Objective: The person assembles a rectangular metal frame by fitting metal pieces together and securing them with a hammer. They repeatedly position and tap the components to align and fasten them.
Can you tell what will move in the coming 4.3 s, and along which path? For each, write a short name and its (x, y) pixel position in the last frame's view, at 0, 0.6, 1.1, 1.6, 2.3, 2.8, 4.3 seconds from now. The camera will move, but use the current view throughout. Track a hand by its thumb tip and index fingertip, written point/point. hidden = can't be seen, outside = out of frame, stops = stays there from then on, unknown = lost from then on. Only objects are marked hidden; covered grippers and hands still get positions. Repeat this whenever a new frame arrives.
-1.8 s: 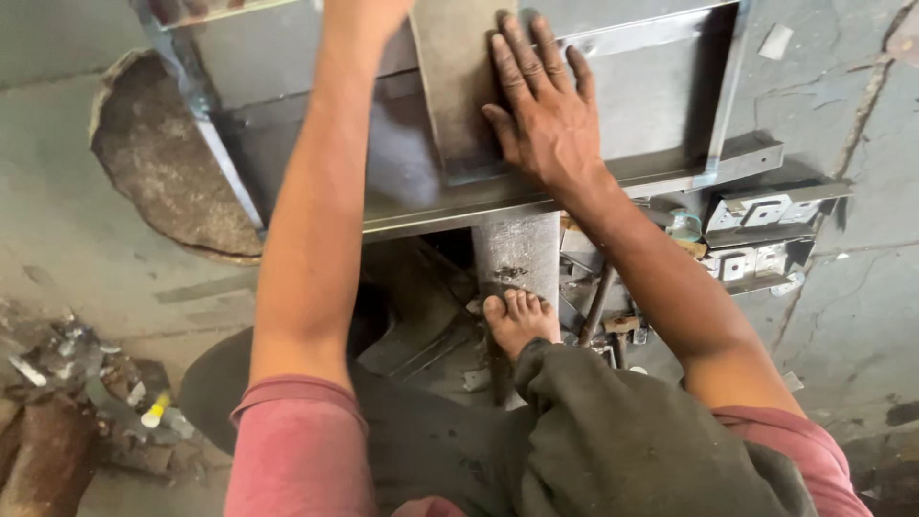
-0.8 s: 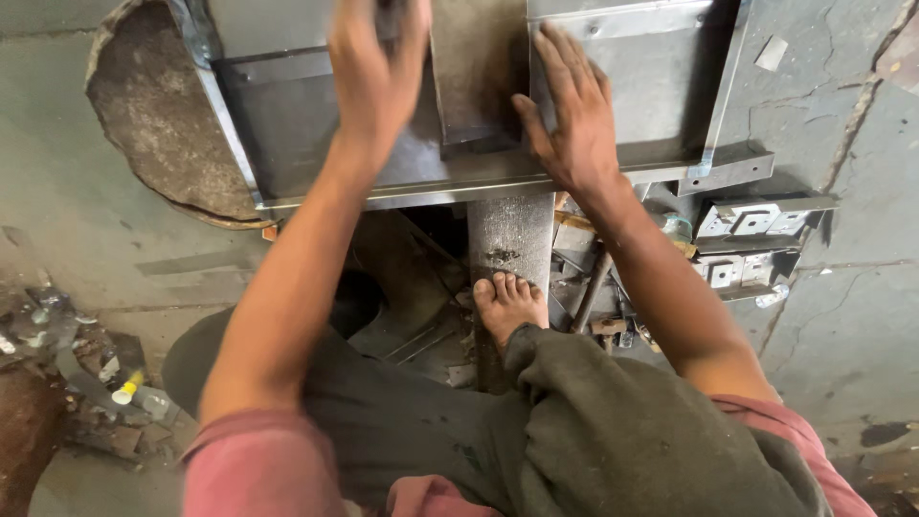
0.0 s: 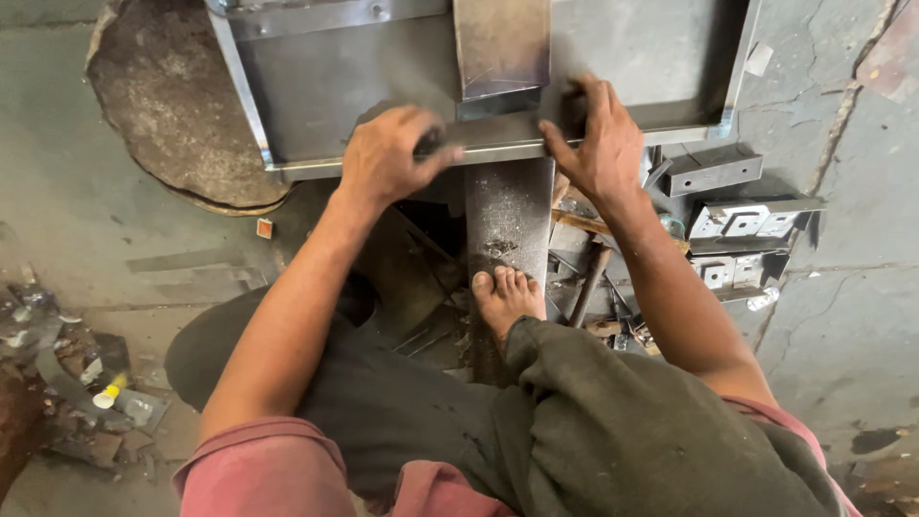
rectangular sheet-metal frame: (485, 55) (489, 101) stops
narrow brownish metal plate: (503, 40) (502, 47) (502, 65) (506, 80) stops
left hand: (457, 154)/(433, 131) (461, 105)/(453, 103) (459, 104)/(453, 97) (493, 186)/(483, 183) (458, 158)/(459, 150) (458, 154)/(461, 146) (477, 198)/(477, 195)
right hand: (543, 121)/(568, 79) (542, 90)/(540, 61) (550, 97)/(549, 71) (527, 254)/(523, 238) (549, 220)/(546, 213) (558, 138)/(569, 126) (579, 234)/(593, 227)

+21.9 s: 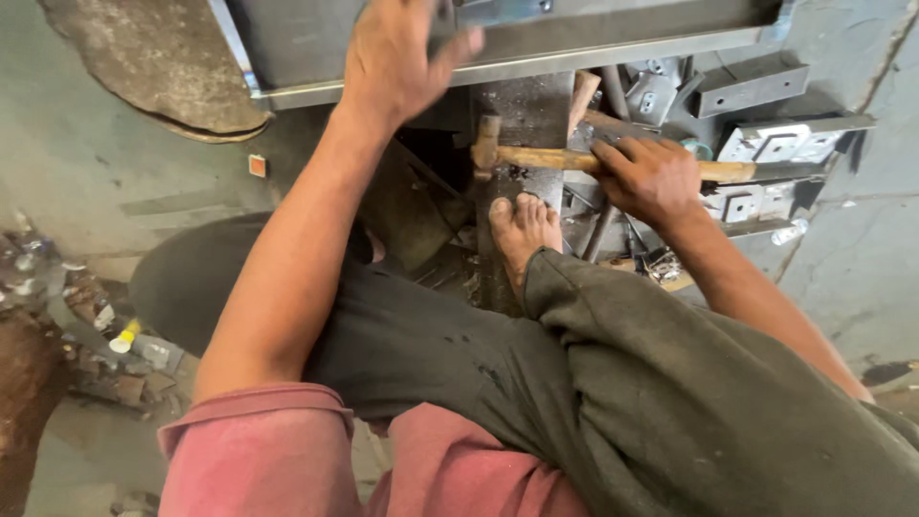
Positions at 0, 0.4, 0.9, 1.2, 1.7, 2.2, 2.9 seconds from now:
left hand: (466, 65)/(433, 22) (444, 62)/(438, 66) (483, 12)/outside outside outside outside (451, 28)/(438, 33)
right hand: (593, 172)/(596, 149) (535, 142)/(533, 124) (591, 28)/(592, 6) outside outside outside (550, 81)/(552, 68)

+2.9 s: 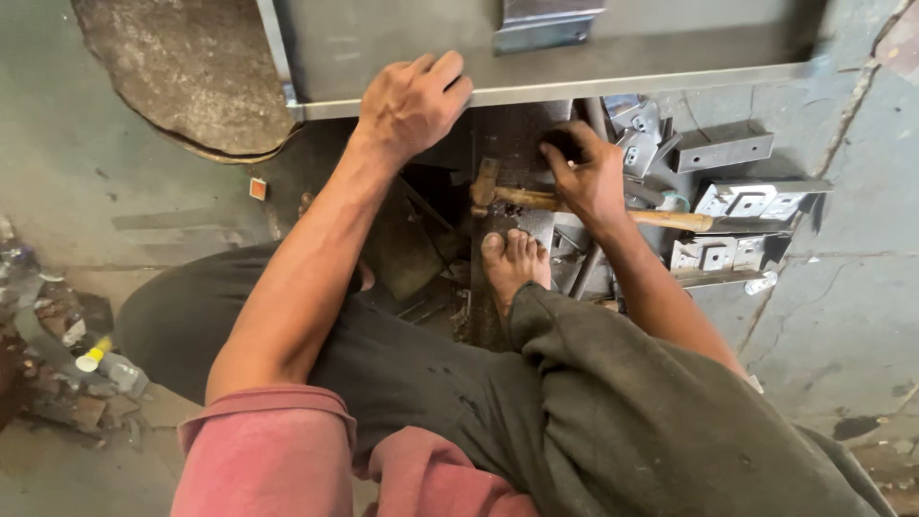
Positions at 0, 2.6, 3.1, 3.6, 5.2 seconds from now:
wooden-handled hammer: (574, 205) (556, 113) (574, 114) (538, 180) (571, 150)
right hand: (549, 140)/(552, 129) (576, 169)/(591, 163) (579, 173)/(594, 168) (547, 183)/(559, 156) (583, 212)/(587, 205)

